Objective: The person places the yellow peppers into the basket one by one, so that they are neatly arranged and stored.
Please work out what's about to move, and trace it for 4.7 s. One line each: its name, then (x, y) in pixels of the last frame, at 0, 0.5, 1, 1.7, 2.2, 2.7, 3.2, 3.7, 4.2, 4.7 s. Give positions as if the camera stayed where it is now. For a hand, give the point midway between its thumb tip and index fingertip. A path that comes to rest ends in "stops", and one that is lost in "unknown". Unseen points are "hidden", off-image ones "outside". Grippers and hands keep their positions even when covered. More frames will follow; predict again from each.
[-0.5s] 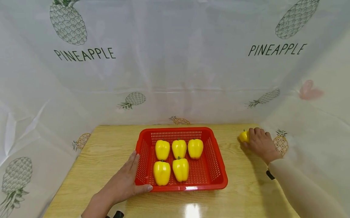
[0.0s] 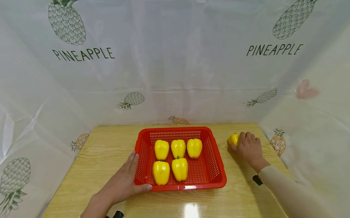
yellow bell pepper: (234, 140) (234, 144) (234, 145) (234, 145) (235, 145) (235, 145) (232, 142) (228, 138) (213, 142) (201, 158)
right hand: (240, 144) (238, 146) (237, 148) (238, 148) (238, 147) (238, 146) (235, 143) (230, 140) (215, 144) (202, 161)

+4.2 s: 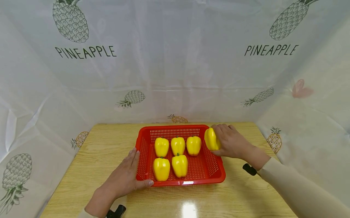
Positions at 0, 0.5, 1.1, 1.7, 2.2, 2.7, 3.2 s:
yellow bell pepper: (212, 139) (201, 155) (197, 162) stops
right hand: (214, 141) (201, 157) (197, 164) (197, 168) stops

